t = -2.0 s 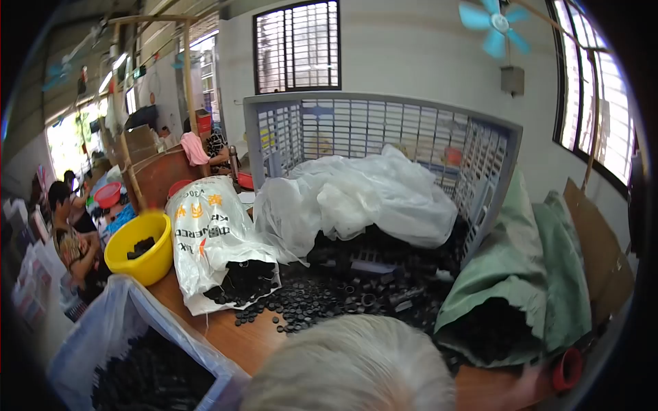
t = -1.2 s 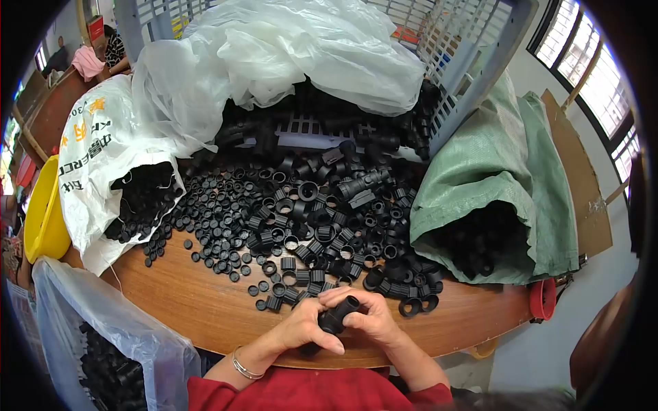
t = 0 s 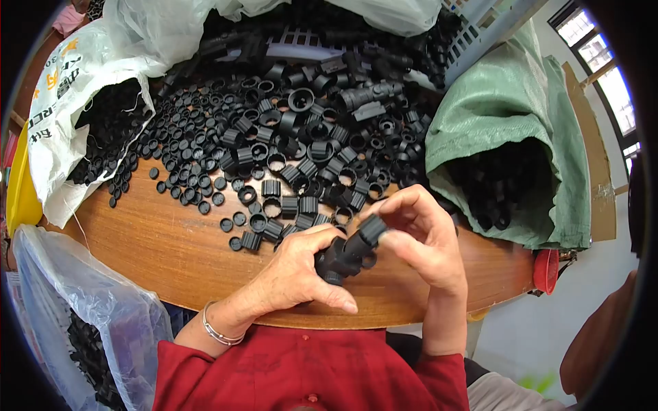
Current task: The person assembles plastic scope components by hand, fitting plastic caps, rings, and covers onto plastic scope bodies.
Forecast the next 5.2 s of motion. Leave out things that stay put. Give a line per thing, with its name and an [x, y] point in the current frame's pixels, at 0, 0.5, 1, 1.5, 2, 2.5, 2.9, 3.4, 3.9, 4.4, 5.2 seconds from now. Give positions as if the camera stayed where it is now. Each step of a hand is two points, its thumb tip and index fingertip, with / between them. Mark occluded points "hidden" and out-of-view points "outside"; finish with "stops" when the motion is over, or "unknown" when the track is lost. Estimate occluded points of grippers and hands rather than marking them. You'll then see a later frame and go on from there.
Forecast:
black plastic scope body: [341, 259] [341, 268] [302, 242] [292, 250] [303, 253] [333, 281] [335, 285] [334, 279] [316, 261] [313, 260] [349, 288]
ribbed black plastic sleeve: [372, 229] [366, 259] [314, 207] [301, 200] [321, 210] [364, 253] [364, 252] [361, 244] [339, 218] [333, 216] [387, 260]
small flat black ring: [367, 260] [367, 260] [367, 260] [366, 254] [337, 256] stops
left hand: [355, 313]/[351, 259] [354, 311]/[362, 221] [338, 284]/[313, 178] [296, 244]/[315, 185] [321, 277]/[328, 192] [348, 326]/[351, 202] [344, 328]/[358, 210] [343, 315]/[361, 213] [325, 292]/[343, 199] [320, 288]/[339, 197] [341, 329]/[371, 268]
right hand: [382, 234]/[381, 215] [363, 277]/[362, 241] [387, 241]/[386, 237] [366, 258]/[370, 248] [355, 260]/[361, 245] [383, 262]/[354, 228] [377, 268]/[355, 233] [397, 241]/[365, 228] [501, 244]/[459, 193] [569, 285]/[574, 274] [406, 272]/[376, 238]

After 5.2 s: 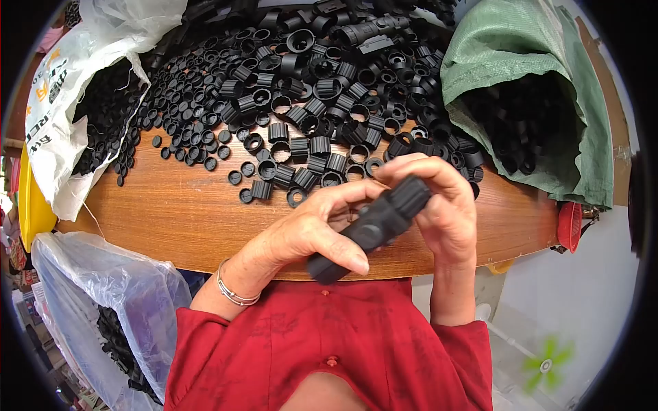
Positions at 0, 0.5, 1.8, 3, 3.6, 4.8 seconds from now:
black plastic scope body: [368, 230] [370, 241] [359, 242] [333, 206] [353, 240] [340, 209]
ribbed black plastic sleeve: [409, 196] [408, 211] [399, 210] [357, 157] [397, 209] [382, 190]
left hand: [361, 279]/[393, 208] [372, 277]/[394, 238] [365, 275]/[394, 213] [335, 243]/[366, 159] [361, 280]/[387, 219] [179, 379]/[143, 235]
right hand: [432, 207]/[395, 171] [426, 229]/[391, 190] [422, 217]/[383, 189] [542, 180]/[487, 181] [415, 224]/[386, 179] [510, 329]/[510, 291]

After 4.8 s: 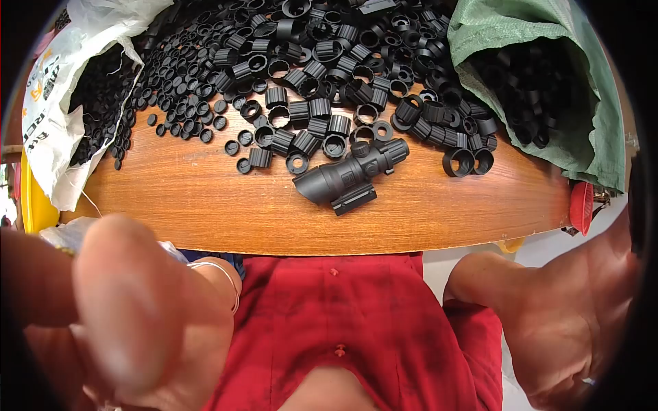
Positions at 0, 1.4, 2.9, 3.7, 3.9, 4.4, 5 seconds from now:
black plastic scope body: [347, 177] [347, 177] [347, 177] [346, 229] [319, 183] [264, 112] [267, 138]
ribbed black plastic sleeve: [394, 152] [394, 152] [394, 152] [410, 199] [352, 128] [276, 78] [263, 68]
right hand: [545, 312]/[551, 263] [506, 311]/[554, 281] [423, 181]/[421, 113] [418, 226]/[410, 186] [409, 164]/[393, 123] outside unknown

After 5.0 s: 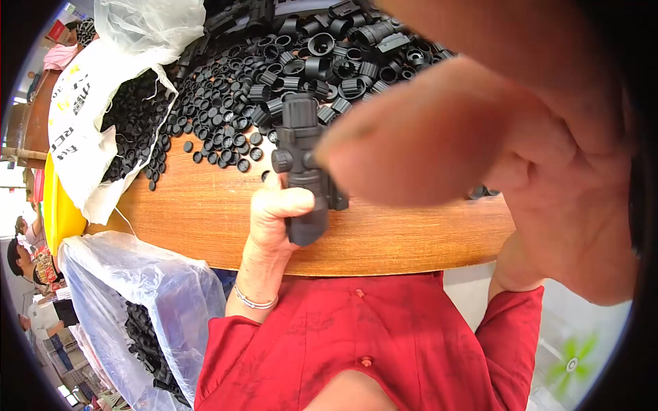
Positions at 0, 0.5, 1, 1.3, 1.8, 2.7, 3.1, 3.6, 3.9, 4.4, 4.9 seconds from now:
black plastic scope body: [305, 173] [311, 178] [337, 188] [338, 195] [372, 232] [337, 228] [351, 231] [381, 262] [380, 275] [388, 274] [365, 241]
ribbed black plastic sleeve: [300, 112] [300, 119] [343, 132] [351, 154] [394, 215] [349, 191] [369, 208] [409, 254] [399, 267] [410, 271] [380, 205]
small flat black ring: hidden [378, 192] [394, 197] [391, 205] stops
small flat black ring: [399, 162] [399, 162] [399, 162] [399, 162] [399, 162] [403, 169] [398, 189] hidden hidden hidden hidden
left hand: [303, 203]/[328, 155] [272, 177]/[337, 143] [298, 182]/[356, 156] [349, 230]/[352, 166] [385, 283]/[379, 212] [361, 258]/[346, 174] [367, 278]/[367, 184] [377, 286]/[399, 200] [376, 288]/[403, 243] [376, 282]/[388, 264] [378, 286]/[394, 207]
right hand: [629, 162]/[542, 85] [384, 204]/[388, 190] [395, 211]/[394, 188] [394, 209]/[396, 189] [397, 230]/[384, 197] [403, 180]/[410, 173] [403, 196]/[400, 176] [415, 260]/[388, 246] [405, 266]/[378, 267] [417, 265]/[394, 272] [421, 207]/[387, 199]

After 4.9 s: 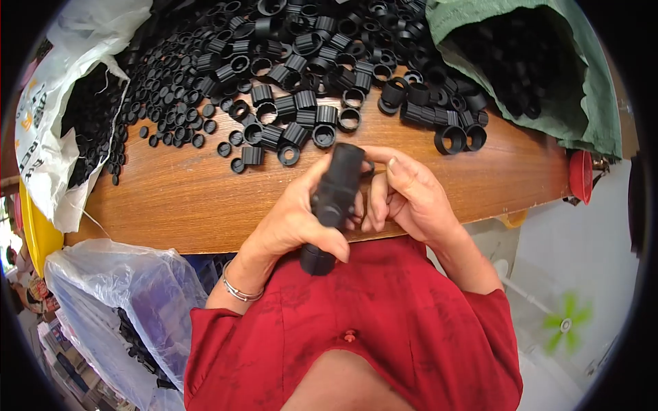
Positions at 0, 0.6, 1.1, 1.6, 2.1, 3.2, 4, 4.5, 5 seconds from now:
black plastic scope body: [333, 207] [318, 192] [246, 168] [331, 205] [328, 236] [302, 177] [344, 221] [313, 162] [438, 147]
ribbed black plastic sleeve: [347, 163] [315, 138] [201, 124] [267, 230] [289, 270] [307, 240] [313, 255] [333, 228] [481, 149]
left hand: [353, 257]/[364, 165] [328, 210]/[335, 144] [184, 168]/[232, 114] [196, 154]/[278, 176] [341, 268]/[381, 197] [272, 189]/[348, 113] [361, 258]/[381, 213] [286, 133]/[352, 139] [393, 263]/[399, 247]
right hand: [394, 163]/[354, 157] [321, 242]/[338, 179] [355, 194]/[366, 169] [392, 210]/[373, 159] [359, 240]/[333, 191] [486, 83]/[473, 74] [336, 174]/[263, 133] [326, 256]/[320, 236] [433, 147]/[451, 119]

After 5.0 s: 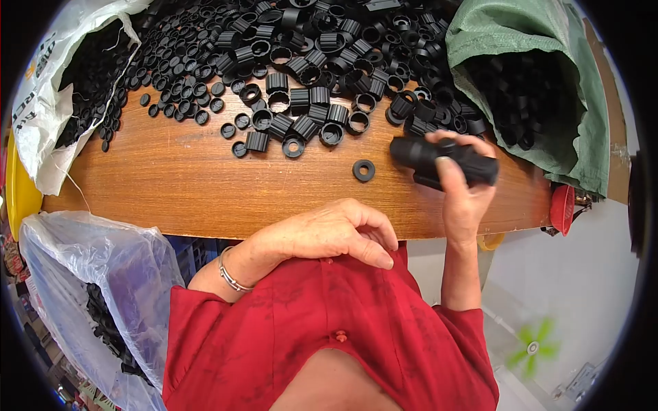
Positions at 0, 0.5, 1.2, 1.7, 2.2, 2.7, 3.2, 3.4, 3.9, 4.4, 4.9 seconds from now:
black plastic scope body: [442, 161] [434, 161] [388, 147] [378, 29] [53, 189] hidden hidden hidden hidden hidden hidden
ribbed black plastic sleeve: [481, 170] [469, 164] [455, 127] [198, 100] [35, 153] hidden hidden hidden hidden hidden hidden
black plastic scope body: outside outside outside outside outside outside outside outside outside outside [385, 6]
left hand: [388, 264]/[392, 251] [381, 244]/[382, 234] [365, 184]/[349, 134] [386, 183]/[369, 152] [386, 198]/[385, 176] [353, 199]/[353, 186] [358, 220]/[360, 207] [369, 175]/[372, 152] [371, 127]/[353, 61] [354, 117]/[340, 78] [346, 98]/[336, 64]
right hand: [438, 161]/[458, 138] [428, 160]/[442, 139] [461, 137]/[427, 102] outside [24, 152]/[32, 147] [154, 143]/[165, 133] [368, 128]/[366, 103] [342, 202]/[340, 161] [349, 109]/[339, 75] [381, 5]/outside [405, 14]/outside

